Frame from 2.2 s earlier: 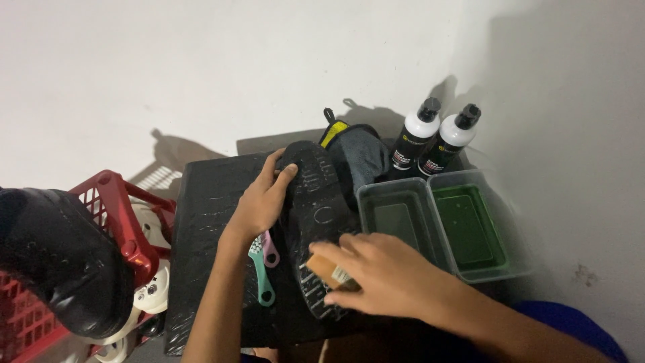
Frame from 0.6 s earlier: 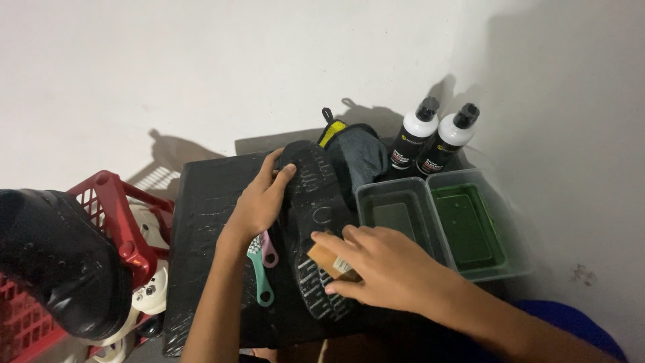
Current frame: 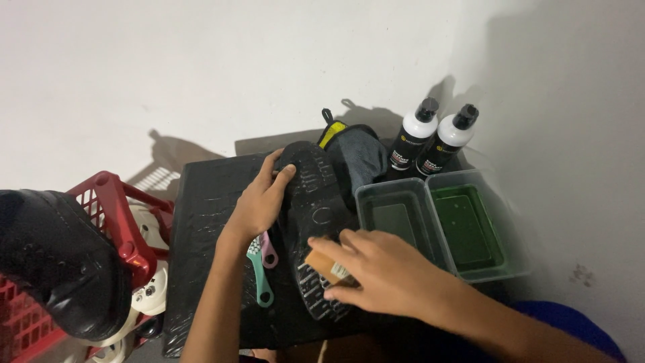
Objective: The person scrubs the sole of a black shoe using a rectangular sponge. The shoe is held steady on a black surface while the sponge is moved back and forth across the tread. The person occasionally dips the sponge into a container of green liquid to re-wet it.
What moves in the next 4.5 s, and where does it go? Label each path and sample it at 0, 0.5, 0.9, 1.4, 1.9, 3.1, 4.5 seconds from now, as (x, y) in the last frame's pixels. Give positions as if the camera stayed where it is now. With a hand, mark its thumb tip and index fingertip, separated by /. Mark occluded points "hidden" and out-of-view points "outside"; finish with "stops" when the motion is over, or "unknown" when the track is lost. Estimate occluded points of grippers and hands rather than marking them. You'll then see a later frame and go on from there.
tan rectangular scrubbing block: (331, 267) (330, 268) (332, 264) (333, 263) (335, 258) (322, 286) (322, 288)
right hand: (329, 296)/(312, 241) (328, 298)/(311, 243) (330, 294)/(314, 240) (329, 294)/(315, 238) (333, 289)/(319, 233) (321, 317)/(302, 261) (321, 319)/(299, 262)

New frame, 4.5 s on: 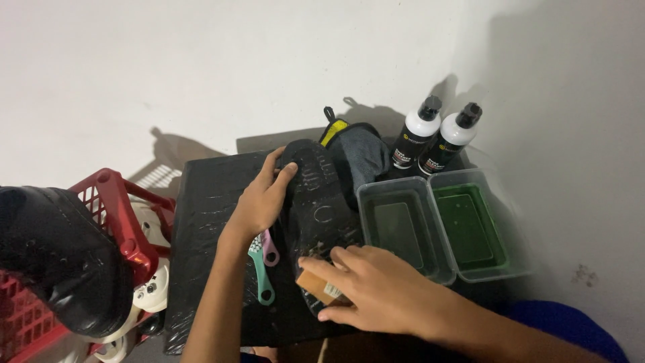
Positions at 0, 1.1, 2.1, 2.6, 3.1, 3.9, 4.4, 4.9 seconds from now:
tan rectangular scrubbing block: (322, 287) (328, 270) (332, 263) (334, 261) (335, 258) (322, 283) (318, 283) (316, 283)
right hand: (322, 318)/(300, 261) (327, 300)/(311, 243) (329, 291)/(315, 235) (330, 291)/(316, 235) (331, 285)/(318, 230) (320, 314)/(304, 254) (318, 310)/(300, 256) (317, 311)/(298, 256)

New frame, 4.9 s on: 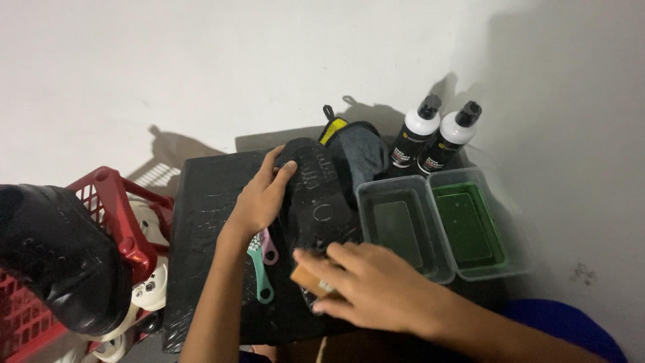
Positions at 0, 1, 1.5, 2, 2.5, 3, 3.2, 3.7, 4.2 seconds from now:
tan rectangular scrubbing block: (316, 281) (318, 279) (319, 276) (318, 277) (319, 276) (328, 261) (327, 257) (326, 264) (326, 265)
right hand: (317, 309)/(298, 254) (318, 308)/(300, 252) (318, 303)/(301, 247) (315, 307)/(300, 249) (317, 304)/(301, 248) (323, 289)/(311, 234) (324, 287)/(312, 231) (321, 292)/(317, 235) (318, 291)/(317, 239)

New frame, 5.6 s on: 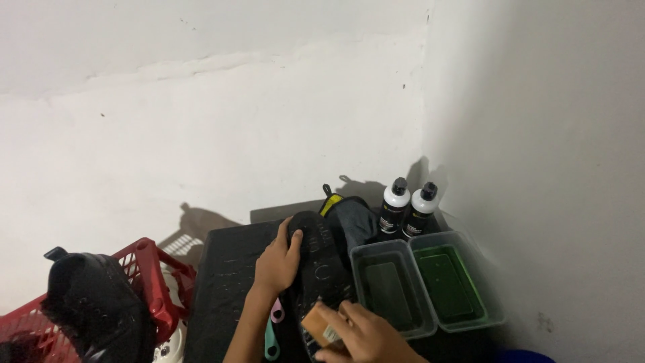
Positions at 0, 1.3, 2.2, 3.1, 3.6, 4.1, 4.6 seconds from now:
tan rectangular scrubbing block: (322, 327) (327, 314) (330, 302) (324, 314) (327, 308) (328, 308) (324, 315)
right hand: (320, 351)/(315, 305) (324, 339)/(318, 292) (328, 328)/(323, 284) (323, 340)/(316, 293) (324, 334)/(318, 287) (324, 335)/(319, 288) (322, 344)/(316, 295)

